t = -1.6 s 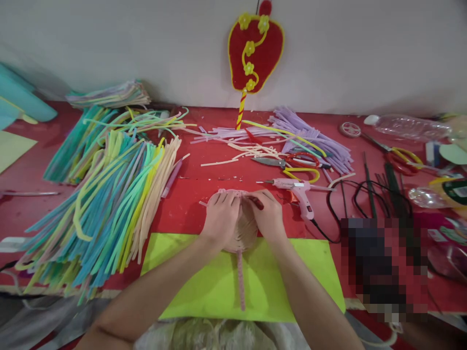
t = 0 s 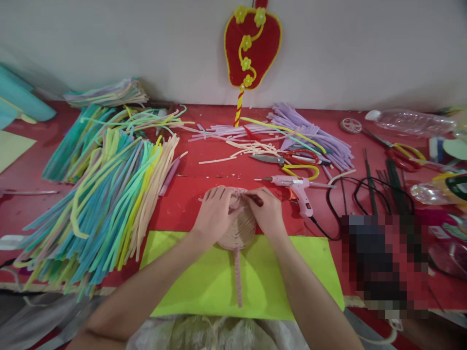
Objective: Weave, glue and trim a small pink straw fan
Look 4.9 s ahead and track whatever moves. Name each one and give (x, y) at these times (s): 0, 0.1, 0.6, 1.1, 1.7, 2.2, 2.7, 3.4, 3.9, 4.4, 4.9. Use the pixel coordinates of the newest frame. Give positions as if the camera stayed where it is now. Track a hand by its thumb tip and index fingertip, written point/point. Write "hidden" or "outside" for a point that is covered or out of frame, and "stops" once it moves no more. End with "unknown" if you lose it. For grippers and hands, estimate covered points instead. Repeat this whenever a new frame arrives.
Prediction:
pink pipe cleaner trim: (238, 193) (238, 193) (235, 194) (234, 195) (235, 196) (232, 197) (232, 200) stops
left hand: (239, 205)/(236, 196) (228, 203)/(232, 197) (234, 211)/(231, 193) (233, 216)/(230, 201) (231, 216)/(232, 210) (231, 216)/(229, 211) (229, 215)/(230, 209) (210, 235)/(224, 224) unknown
right hand: (247, 196)/(244, 196) (248, 196)/(245, 196) (243, 202)/(242, 196) (243, 200)/(240, 199) (242, 202)/(237, 201) (239, 203)/(238, 202) (239, 224)/(229, 209) (242, 225)/(229, 210) stops

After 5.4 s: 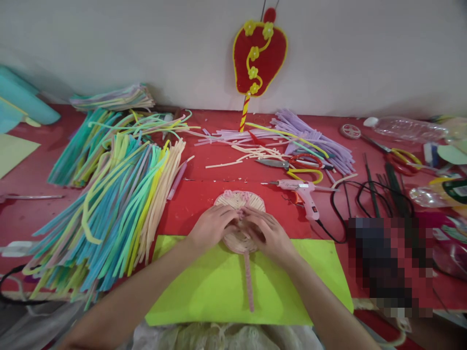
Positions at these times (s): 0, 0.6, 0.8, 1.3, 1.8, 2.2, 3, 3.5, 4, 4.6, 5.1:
left hand: (239, 227)/(237, 223) (234, 219)/(235, 216) (238, 221)/(238, 216) (236, 217)/(235, 217) (237, 216)/(237, 214) (235, 216)/(235, 213) (231, 220)/(231, 216) (235, 222)/(233, 219) (235, 228)/(236, 227) (238, 233)/(238, 230) (240, 232)/(235, 228)
right hand: (251, 229)/(243, 219) (251, 227)/(243, 220) (252, 227)/(244, 221) (252, 227)/(244, 220) (251, 226)/(242, 216) (252, 227)/(241, 213) (251, 229)/(237, 212) stops

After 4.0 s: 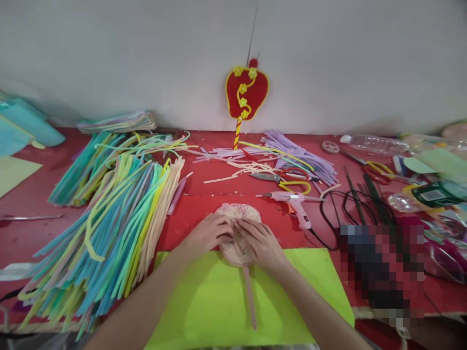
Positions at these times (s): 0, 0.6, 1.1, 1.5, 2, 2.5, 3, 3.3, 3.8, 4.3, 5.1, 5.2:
pink hot glue gun: (294, 203) (294, 203) (294, 203) (294, 203) (294, 203) (294, 203) (294, 203) (294, 203) (295, 202) (305, 199) (281, 210) (282, 210)
left hand: (234, 239)/(235, 239) (237, 244)/(236, 242) (239, 244)/(234, 241) (239, 245)/(234, 241) (236, 240)/(234, 231) (232, 235)/(236, 233) (234, 230)/(236, 223) (234, 231)/(235, 226) (233, 232)/(235, 228) (235, 231)/(235, 229) (234, 231)/(237, 226) (235, 231)/(237, 225)
right hand: (246, 240)/(234, 224) (245, 240)/(234, 226) (245, 239)/(234, 225) (246, 239)/(234, 225) (246, 240)/(235, 225) (247, 240)/(235, 227) (260, 234)/(245, 218) (260, 234)/(244, 220) (296, 210)/(304, 208) (302, 212)/(310, 206) (273, 224)/(287, 215) (274, 225)/(288, 215)

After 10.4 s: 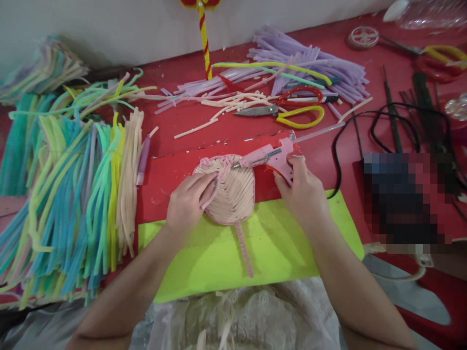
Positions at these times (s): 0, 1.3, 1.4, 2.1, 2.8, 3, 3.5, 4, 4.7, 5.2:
pink hot glue gun: (278, 156) (276, 159) (276, 158) (310, 147) (302, 148) stops
left hand: (214, 186)/(220, 177) (222, 191)/(225, 184) (223, 192)/(226, 185) (218, 190)/(224, 183) (211, 173)/(219, 164) (215, 166)/(221, 158) stops
right hand: (277, 176)/(283, 164) (274, 176)/(282, 163) (274, 177)/(281, 164) (294, 166)/(315, 152) (236, 162)/(233, 162) (231, 170)/(234, 168) (229, 174)/(230, 166) (230, 173)/(229, 165) (230, 177)/(227, 168) (231, 177)/(226, 167)

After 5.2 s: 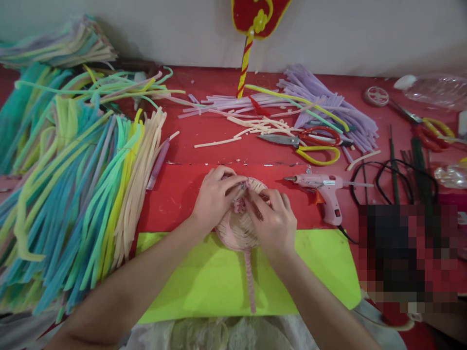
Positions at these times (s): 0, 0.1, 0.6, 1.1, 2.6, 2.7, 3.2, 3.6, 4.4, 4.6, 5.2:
left hand: (242, 186)/(247, 180) (242, 186)/(248, 180) (241, 186)/(249, 183) (239, 192)/(246, 185) (235, 187)/(246, 184) (235, 187)/(246, 184) (238, 190)/(245, 185) (237, 190)/(245, 185) (237, 190)/(245, 184) (235, 187)/(247, 177) (213, 200)/(205, 175)
right hand: (252, 202)/(247, 190) (251, 201)/(248, 190) (255, 202)/(251, 188) (261, 204)/(248, 187) (265, 212)/(250, 193) (266, 215)/(249, 195) (262, 219)/(248, 199) (263, 220)/(249, 197) (250, 217)/(249, 196) (258, 217)/(254, 200) (278, 210)/(273, 197)

